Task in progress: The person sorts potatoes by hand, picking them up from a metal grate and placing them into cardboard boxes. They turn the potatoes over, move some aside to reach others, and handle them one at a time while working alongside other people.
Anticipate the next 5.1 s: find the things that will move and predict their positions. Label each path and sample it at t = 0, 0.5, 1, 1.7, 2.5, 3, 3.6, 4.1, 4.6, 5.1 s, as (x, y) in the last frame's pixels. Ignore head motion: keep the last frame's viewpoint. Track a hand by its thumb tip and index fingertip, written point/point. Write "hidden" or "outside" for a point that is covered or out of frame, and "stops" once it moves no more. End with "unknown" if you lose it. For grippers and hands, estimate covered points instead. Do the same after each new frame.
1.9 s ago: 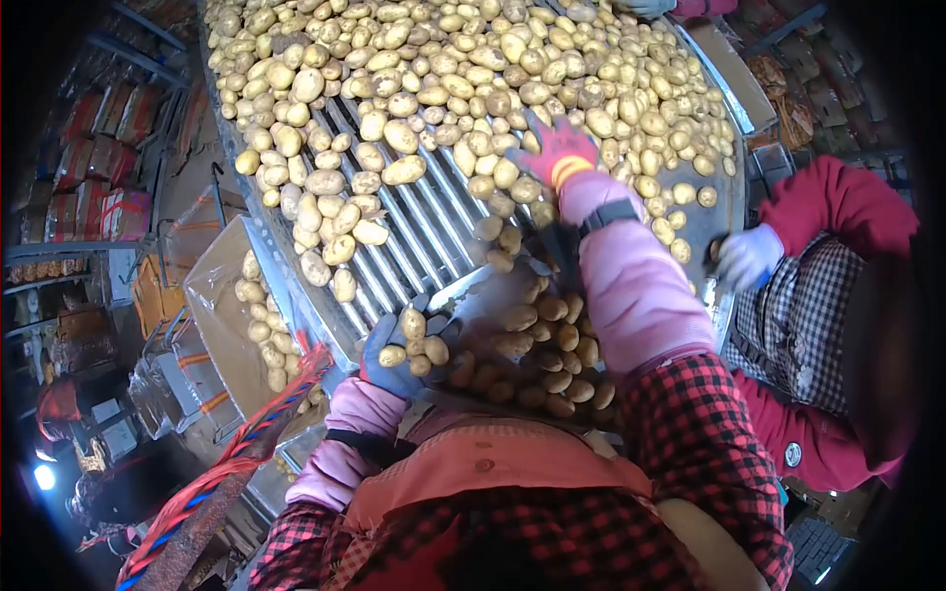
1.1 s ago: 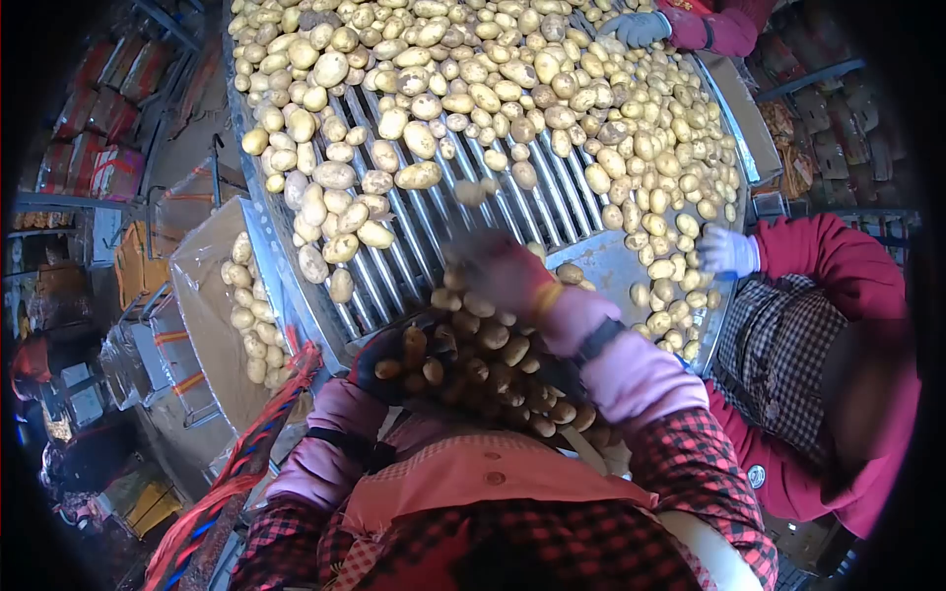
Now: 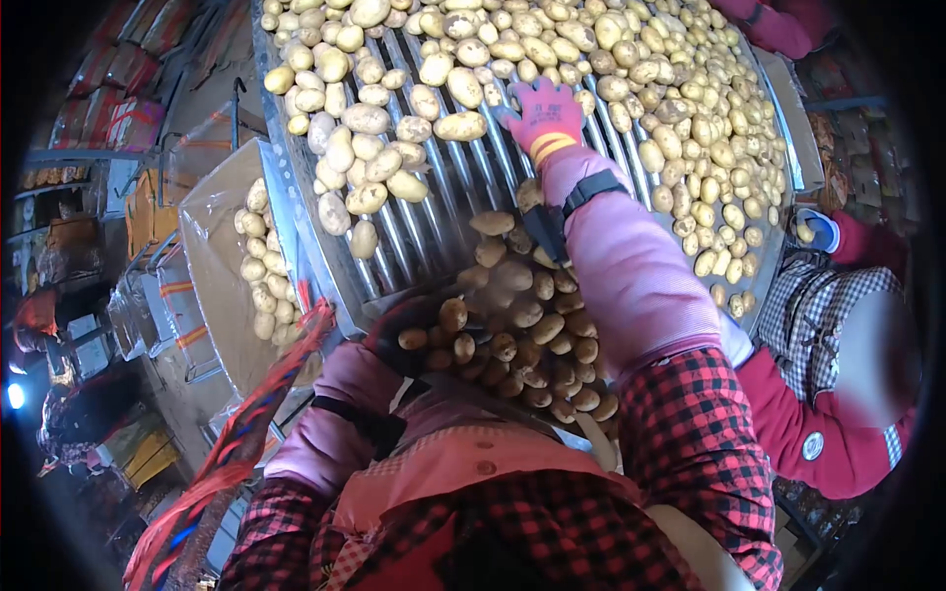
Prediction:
handful of small potatoes: (440, 337) (444, 337) (440, 337) (437, 329) (248, 466) hidden hidden hidden hidden hidden
left hand: (451, 311)/(469, 288) (467, 335)/(482, 300) (460, 342)/(474, 300) (452, 329)/(469, 295) (255, 469)/(261, 449) (264, 435)/(254, 417) (278, 345)/(297, 339) (472, 393)/(473, 328) (542, 262)/(524, 203) (429, 376)/(434, 336)
right hand: (503, 115)/(518, 87) (560, 207)/(543, 179) (599, 253)/(549, 200) (566, 226)/(552, 197) (277, 494)/(260, 470) (348, 463)/(338, 428) (543, 430)/(562, 403) (582, 383)/(620, 358) (558, 464)/(586, 438) (620, 320)/(629, 293)

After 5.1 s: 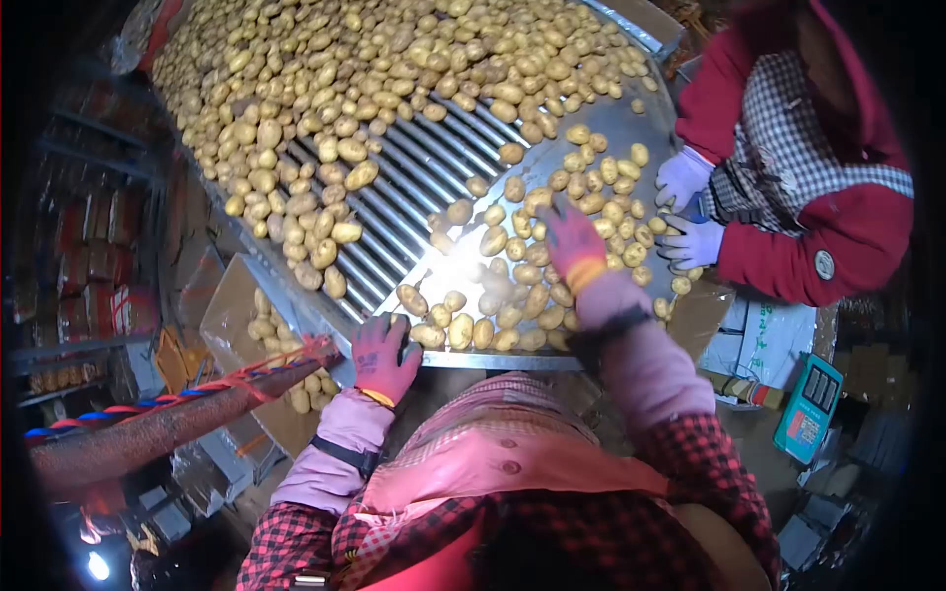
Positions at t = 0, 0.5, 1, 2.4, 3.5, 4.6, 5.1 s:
left hand: (417, 351)/(405, 318) (383, 367)/(402, 345) (283, 415)/(297, 402) (344, 411)/(365, 387) (386, 386)/(378, 359) (439, 333)/(410, 286) (418, 323)/(408, 287)
right hand: (549, 236)/(541, 211) (462, 289)/(458, 285) (517, 297)/(504, 267) (493, 308)/(498, 258) (256, 211)/(246, 176) (472, 300)/(448, 256) (564, 292)/(579, 254)

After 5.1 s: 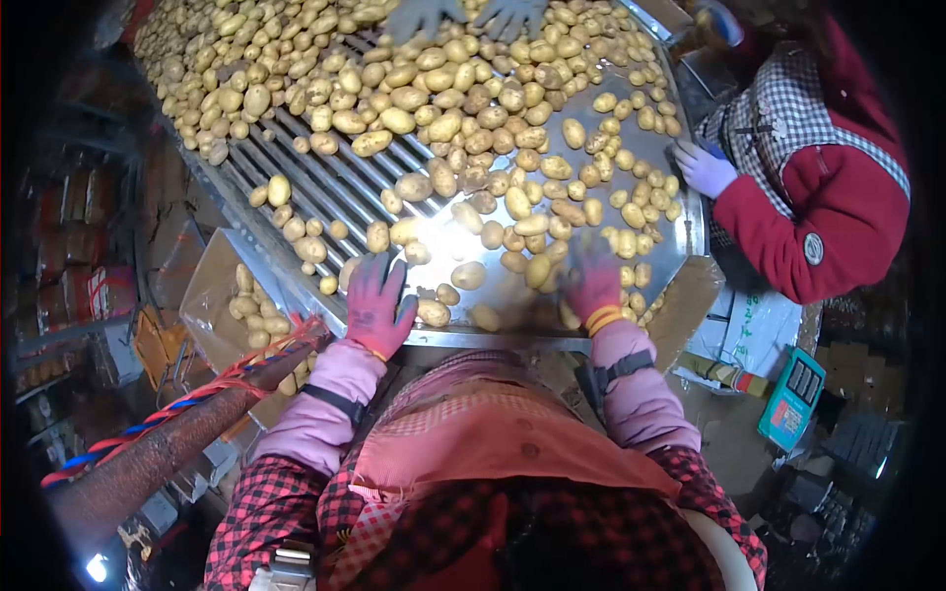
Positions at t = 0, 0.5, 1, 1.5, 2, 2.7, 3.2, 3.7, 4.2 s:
long pale potato: hidden hidden hidden (499, 329) (492, 349) (530, 341) (518, 357) hidden hidden
left hand: (416, 302)/(407, 264) (407, 296)/(399, 266) (456, 274)/(469, 289) (475, 318)/(500, 340) (489, 327)/(505, 367) (530, 363)/(542, 352) (522, 355)/(508, 364) (411, 326)/(417, 323) (430, 315)/(440, 308)
right hand: (564, 273)/(581, 235) (474, 204)/(477, 175) (476, 304)/(477, 276) (495, 341)/(489, 310) (493, 327)/(501, 309) (549, 351)/(546, 332) (512, 373)/(513, 337) (481, 316)/(477, 275) (563, 297)/(589, 288)

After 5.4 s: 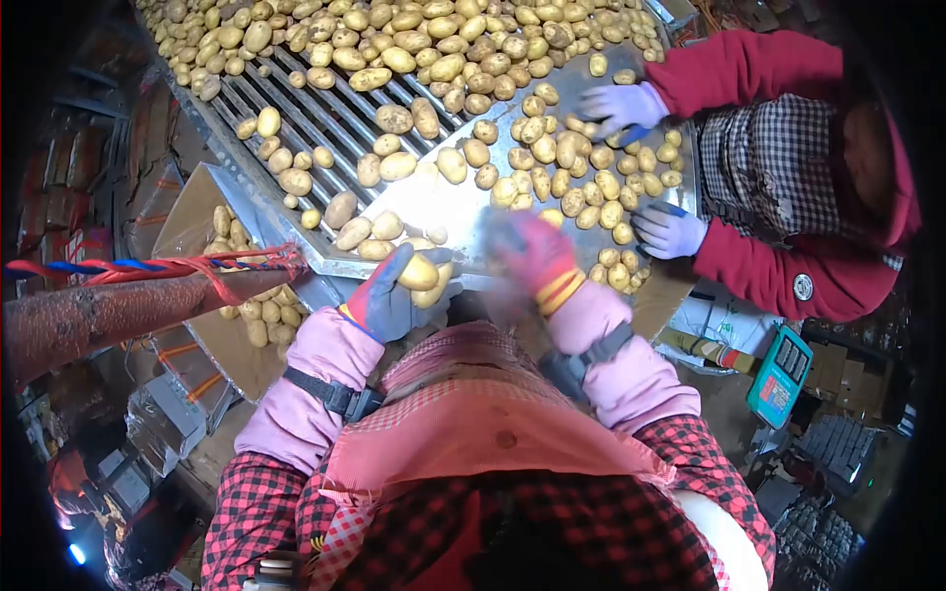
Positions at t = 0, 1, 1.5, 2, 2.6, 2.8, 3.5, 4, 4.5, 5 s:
two yellow potatoes: (423, 278) (284, 397) (139, 409) hidden hidden hidden hidden hidden hidden hidden
round yellow potato: hidden hidden hidden hidden hidden hidden hidden (459, 154) (460, 237) (498, 274)
left hand: (402, 242)/(447, 249) (254, 389)/(276, 371) (140, 414)/(141, 406) (304, 330)/(338, 315) (476, 242)/(452, 204) (445, 169)/(424, 130) (429, 192)/(422, 164) (467, 192)/(441, 152) (457, 268)/(453, 217) (504, 294)/(511, 281)
right hand: (494, 246)/(490, 212) (153, 439)/(102, 438) (357, 361)/(339, 324) (486, 330)/(490, 293) (534, 213)/(539, 176) (537, 134)/(553, 104) (487, 85)/(501, 54) (473, 159)/(465, 136) (447, 257)/(459, 222) (506, 330)/(501, 296)

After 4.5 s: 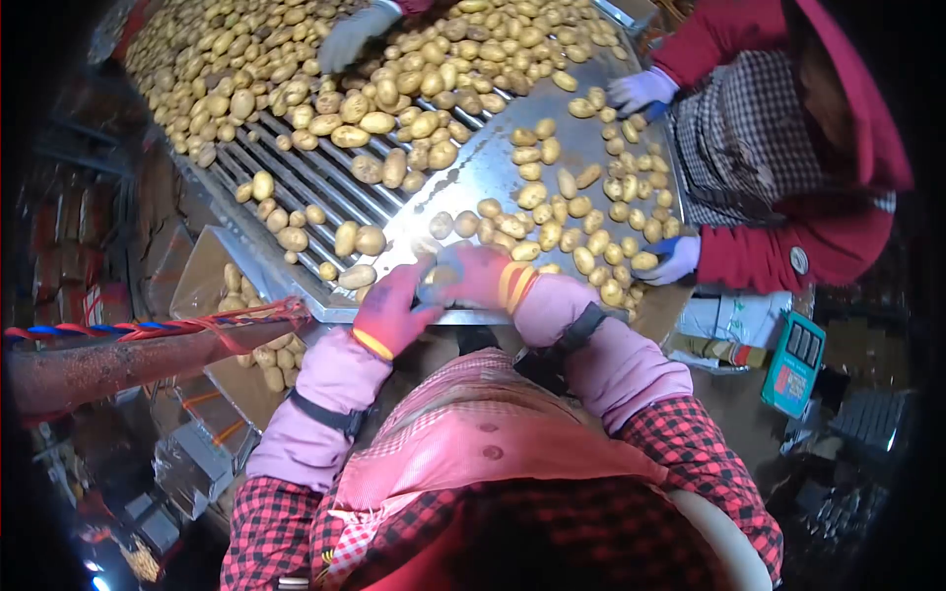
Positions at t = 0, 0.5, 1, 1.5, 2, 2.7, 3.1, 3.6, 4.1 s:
round yellow potato: (440, 276) (484, 306) (484, 316) (484, 326) hidden hidden hidden hidden hidden
left hand: (440, 306)/(431, 259) (482, 325)/(491, 312) (493, 332)/(509, 356) (483, 301)/(496, 328) (512, 243)/(515, 248) (493, 326)/(506, 300) (509, 350)/(510, 326) (532, 354)/(534, 331) (557, 356)/(554, 333)
right hand: (429, 297)/(441, 262) (502, 358)/(494, 326) (488, 348)/(497, 323) (491, 301)/(494, 296) (559, 403)/(559, 391) (640, 390)/(652, 380) (628, 325)/(626, 316) (620, 313)/(624, 303) (643, 351)/(639, 341)

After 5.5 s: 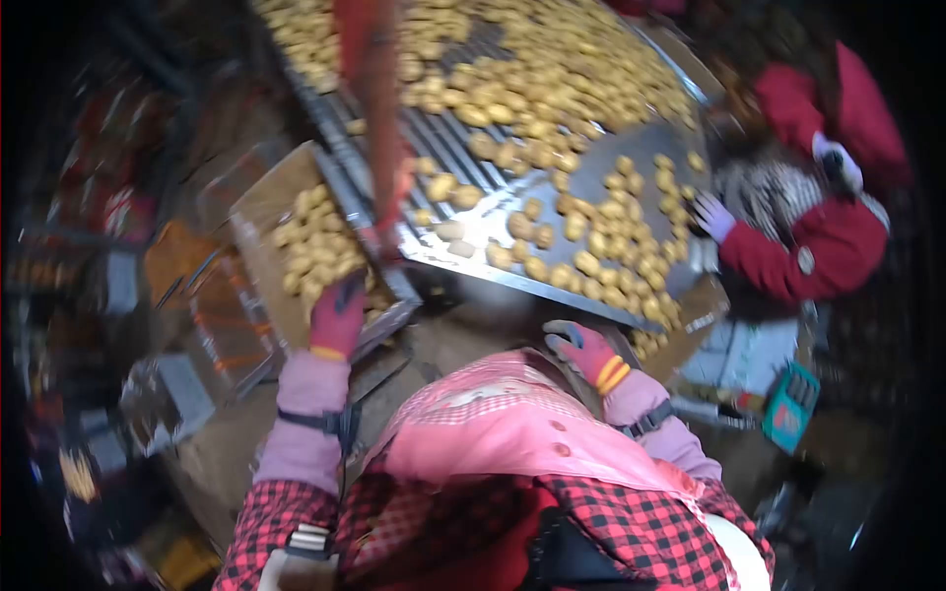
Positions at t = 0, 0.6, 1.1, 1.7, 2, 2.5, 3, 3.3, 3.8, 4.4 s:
large yellow potato: hidden hidden hidden (530, 250) (255, 287) hidden hidden hidden hidden hidden
left hand: (358, 285)/(354, 269) (531, 285)/(524, 241) (529, 232)/(526, 196) (539, 271)/(532, 221) (270, 297)/(229, 266) (416, 301)/(414, 274) (525, 238)/(522, 204) (480, 213)/(473, 181) (477, 214)/(465, 191) (483, 208)/(474, 179)
right hand: (551, 344)/(546, 329) (564, 278)/(571, 246) (621, 256)/(639, 236) (538, 270)/(540, 213) (492, 288)/(488, 249) (560, 288)/(564, 262) (554, 239)/(552, 210) (586, 129)/(599, 104) (502, 80)/(515, 81) (563, 239)/(569, 210)

